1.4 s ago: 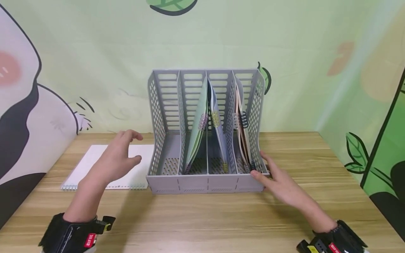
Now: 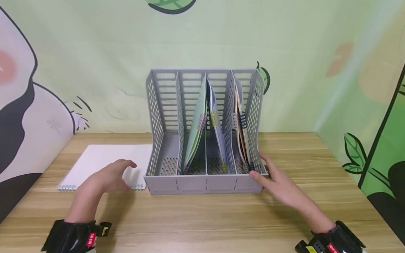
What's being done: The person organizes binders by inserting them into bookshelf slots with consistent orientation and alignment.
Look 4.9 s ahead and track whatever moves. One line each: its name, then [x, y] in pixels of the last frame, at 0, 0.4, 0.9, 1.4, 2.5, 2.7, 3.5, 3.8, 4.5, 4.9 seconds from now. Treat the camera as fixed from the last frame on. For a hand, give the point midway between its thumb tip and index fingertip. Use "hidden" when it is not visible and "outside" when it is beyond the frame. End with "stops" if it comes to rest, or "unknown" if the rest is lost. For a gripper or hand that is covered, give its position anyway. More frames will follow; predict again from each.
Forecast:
left hand: [138, 175] [134, 177] [134, 176] [133, 176] [136, 175] [136, 175] [136, 170] [136, 168] [129, 167] [129, 162]

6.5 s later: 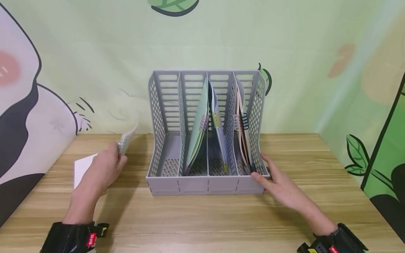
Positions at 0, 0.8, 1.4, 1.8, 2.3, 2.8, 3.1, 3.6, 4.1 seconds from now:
translucent white ring binder: [124, 143] [122, 135] [122, 132] [121, 130] [122, 130] [122, 129] [120, 128] [116, 126] [116, 128]
left hand: [124, 153] [121, 147] [119, 145] [119, 141] [117, 140] [116, 136] [114, 134] [109, 131] [105, 135]

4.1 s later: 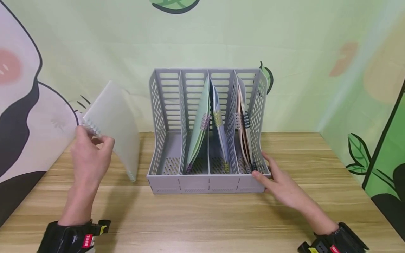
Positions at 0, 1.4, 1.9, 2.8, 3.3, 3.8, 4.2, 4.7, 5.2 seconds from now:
translucent white ring binder: [116, 126] [117, 127] [118, 128] [119, 127] [120, 125] [123, 124] [124, 122] stops

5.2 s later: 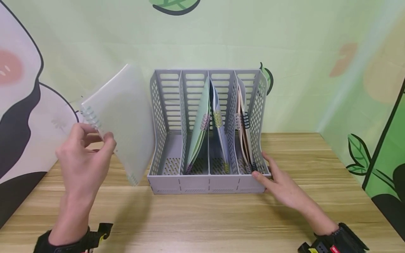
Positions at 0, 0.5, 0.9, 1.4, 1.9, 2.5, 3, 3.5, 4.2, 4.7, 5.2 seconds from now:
translucent white ring binder: [123, 121] [121, 121] [118, 121] [115, 122] [112, 121] [108, 119] [110, 118] [116, 116] [122, 113] [130, 113] [136, 108]
left hand: [110, 130] [107, 133] [103, 134] [97, 134] [93, 136] [88, 136] [89, 137] [94, 135] [100, 132] [109, 129] [116, 124]

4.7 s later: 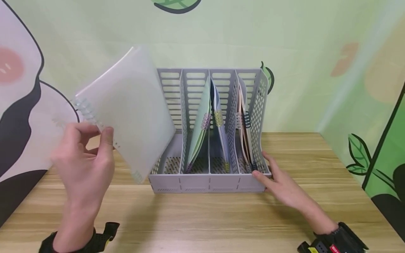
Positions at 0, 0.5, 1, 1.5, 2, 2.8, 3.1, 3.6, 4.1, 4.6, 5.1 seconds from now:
translucent white ring binder: [130, 112] [136, 107] [140, 108] [148, 109] [155, 113] [159, 117] [160, 118] [160, 121] [162, 122] [164, 122] [168, 123]
left hand: [110, 128] [117, 123] [123, 119] [133, 118] [141, 120] [146, 123] [148, 125] [148, 126] [152, 127] [156, 126] [159, 126]

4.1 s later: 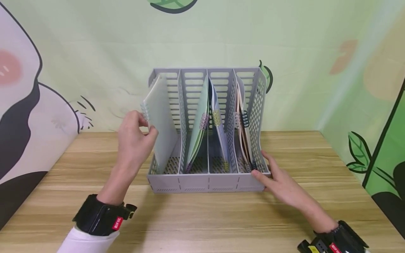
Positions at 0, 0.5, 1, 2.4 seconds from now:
translucent white ring binder: [161, 122] [163, 122] [167, 123] [172, 126]

